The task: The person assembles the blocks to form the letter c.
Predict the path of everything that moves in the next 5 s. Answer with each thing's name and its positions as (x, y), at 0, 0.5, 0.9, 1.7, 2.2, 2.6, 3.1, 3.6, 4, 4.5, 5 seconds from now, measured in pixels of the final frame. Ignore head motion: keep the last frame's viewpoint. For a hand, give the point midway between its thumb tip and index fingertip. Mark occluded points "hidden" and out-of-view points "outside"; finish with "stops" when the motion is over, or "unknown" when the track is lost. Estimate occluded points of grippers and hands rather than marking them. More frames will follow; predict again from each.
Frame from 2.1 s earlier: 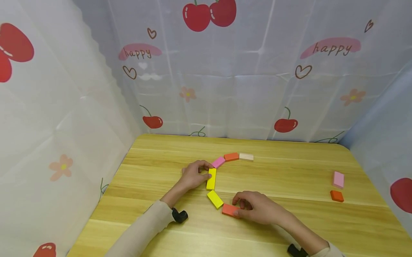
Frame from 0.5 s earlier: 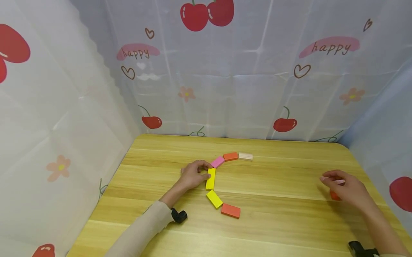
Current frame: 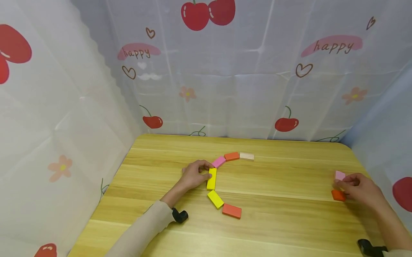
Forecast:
light pink rectangular block: (340, 177) (340, 178) (336, 177) (328, 175) (320, 175) (316, 177) (310, 179) (302, 181) (296, 185) (290, 189) (286, 191)
right hand: (343, 180) (344, 178) (342, 178) (336, 176) (328, 176) (323, 178) (316, 179) (308, 183) (302, 187) (296, 190) (292, 193)

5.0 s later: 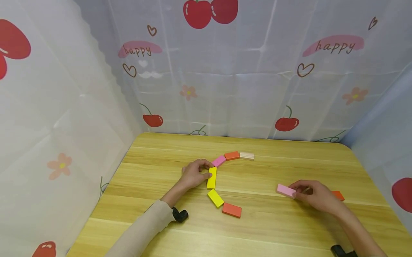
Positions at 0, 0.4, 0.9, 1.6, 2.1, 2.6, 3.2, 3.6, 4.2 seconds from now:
light pink rectangular block: (286, 191) (283, 193) (278, 196) (271, 202) (267, 206) (261, 210) (257, 211) (254, 213) (252, 212)
right hand: (292, 192) (288, 195) (284, 198) (277, 203) (272, 206) (267, 209) (262, 211) (260, 212) (258, 212)

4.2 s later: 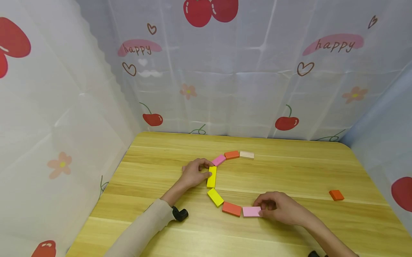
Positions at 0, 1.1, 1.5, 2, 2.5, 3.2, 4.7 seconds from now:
small orange block: (336, 195) (336, 195) (336, 195) (336, 195) (336, 195) (335, 195) (320, 194)
right hand: (258, 211) (273, 201) (297, 191) (326, 187) (343, 188) (343, 193) (324, 190)

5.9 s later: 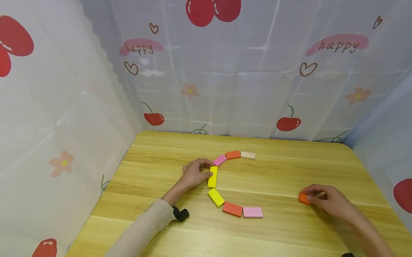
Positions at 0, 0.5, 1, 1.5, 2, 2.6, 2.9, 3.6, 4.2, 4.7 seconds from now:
small orange block: (305, 198) (301, 199) (296, 201) (290, 202) (284, 203) (278, 205) (275, 206) (271, 207) (269, 208) (268, 209)
right hand: (306, 195) (300, 196) (296, 197) (290, 199) (283, 200) (278, 202) (276, 202) (273, 203) stops

